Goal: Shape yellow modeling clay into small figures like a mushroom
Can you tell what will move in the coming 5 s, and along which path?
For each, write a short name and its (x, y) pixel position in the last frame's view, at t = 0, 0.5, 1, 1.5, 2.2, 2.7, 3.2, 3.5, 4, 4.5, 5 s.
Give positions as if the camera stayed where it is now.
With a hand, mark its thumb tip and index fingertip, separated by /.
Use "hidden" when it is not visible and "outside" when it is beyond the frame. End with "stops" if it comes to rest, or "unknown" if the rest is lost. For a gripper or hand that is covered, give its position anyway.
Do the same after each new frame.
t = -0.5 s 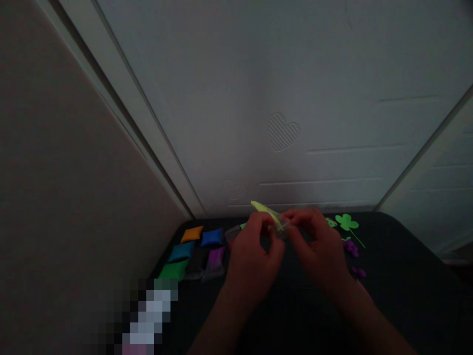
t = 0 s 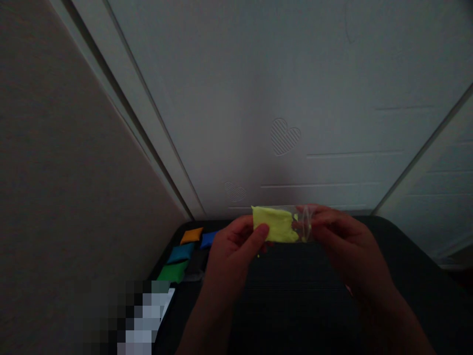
clear zip bag of yellow clay: (281, 224) (290, 228) (285, 250) (294, 250) (292, 249) (289, 247) (287, 240) (286, 242) (287, 245) (284, 241) (271, 223)
left hand: (266, 227)/(271, 224) (280, 236)/(279, 219) (275, 233)/(279, 238) (283, 239)/(284, 235) (284, 237)/(283, 238) (287, 241)/(286, 245) (279, 237)/(279, 228) (281, 242)/(281, 236) (284, 249)/(285, 247) (282, 244)/(285, 242) (262, 222)/(261, 215)
right hand: (309, 226)/(309, 226) (316, 237)/(314, 230) (325, 258)/(309, 252) (307, 268)/(299, 247) (299, 257)/(294, 239) (292, 257)/(288, 227) (293, 249)/(289, 221) (290, 250)/(284, 223) (290, 251)/(282, 228) (287, 244)/(282, 227) (288, 243)/(289, 218)

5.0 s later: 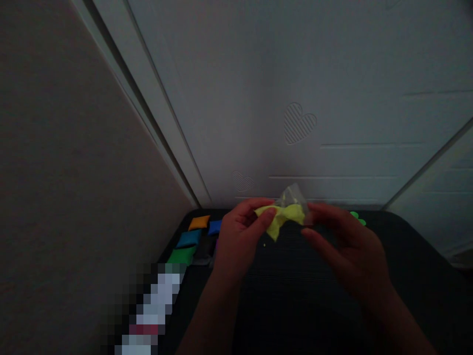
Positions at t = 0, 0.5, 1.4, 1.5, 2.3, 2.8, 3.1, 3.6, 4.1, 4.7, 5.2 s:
clear zip bag of yellow clay: (285, 212) (293, 209) (295, 225) (295, 226) (295, 228) (292, 225) (291, 226) (289, 224) (281, 218) (269, 210) (280, 217)
small lump of yellow clay: hidden hidden hidden hidden hidden hidden (310, 233) (309, 230) (322, 217) (347, 197) (322, 220)
left hand: (275, 211)/(274, 203) (294, 222)/(291, 212) (296, 226)/(290, 217) (294, 230)/(290, 218) (296, 239)/(290, 228) (299, 237)/(293, 220) (293, 241)/(287, 222) (290, 236)/(285, 222) (278, 230)/(273, 216) (266, 218)/(261, 209) (277, 228)/(273, 214)
right hand: (302, 232)/(305, 207) (313, 223)/(315, 223) (313, 247)/(296, 229) (313, 248)/(295, 232) (311, 247)/(293, 230) (305, 247)/(288, 235) (312, 242)/(297, 227) (312, 245)/(297, 221) (321, 227)/(313, 214) (339, 202)/(340, 190) (306, 227)/(303, 220)

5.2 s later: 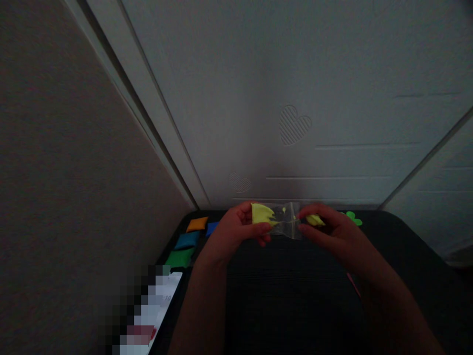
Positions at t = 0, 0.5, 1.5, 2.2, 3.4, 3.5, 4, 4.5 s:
clear zip bag of yellow clay: (275, 218) (280, 221) (259, 209) (266, 214) (267, 216) (264, 214) (264, 213) (269, 217)
small lump of yellow clay: (316, 220) (311, 225) (344, 205) (318, 216) (305, 224) (312, 226) (326, 224) (320, 224)
left hand: (272, 228)/(268, 215) (282, 232)/(277, 220) (260, 217)/(255, 209) (263, 221)/(261, 213) (262, 223)/(260, 213) (260, 222)/(258, 211) (257, 221)/(256, 211) (264, 224)/(263, 213)
right hand: (301, 227)/(298, 220) (295, 231)/(287, 220) (326, 202)/(323, 202) (311, 201)/(316, 215) (301, 209)/(295, 210) (308, 206)/(302, 209) (317, 213)/(309, 197) (317, 200)/(309, 213)

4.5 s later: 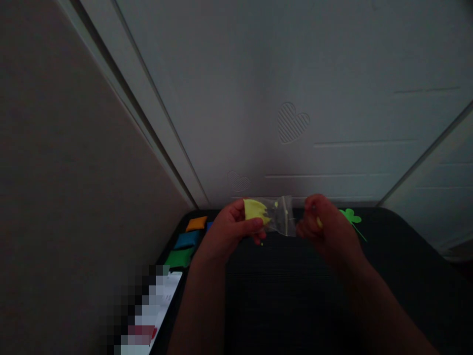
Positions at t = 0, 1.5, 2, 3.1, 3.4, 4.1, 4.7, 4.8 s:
clear zip bag of yellow clay: (268, 215) (267, 214) (265, 211) (267, 209) (274, 220) (275, 215) (276, 225) (275, 226)
small lump of yellow clay: (319, 222) (318, 228) (325, 225) (319, 210) (316, 210) (322, 202) (326, 196) (323, 196)
left hand: (264, 222)/(262, 211) (261, 222)/(262, 209) (259, 221)/(260, 208) (268, 213)/(264, 198) (275, 223)/(274, 209) (277, 220)/(276, 204) (277, 228)/(276, 216) (276, 225)/(275, 217)
right hand: (317, 197)/(308, 211) (305, 214)/(305, 212) (314, 217)/(317, 201) (321, 200)/(321, 194) (316, 201)/(312, 189) (321, 202)/(325, 185) (324, 196)/(316, 181) (321, 198)/(313, 186)

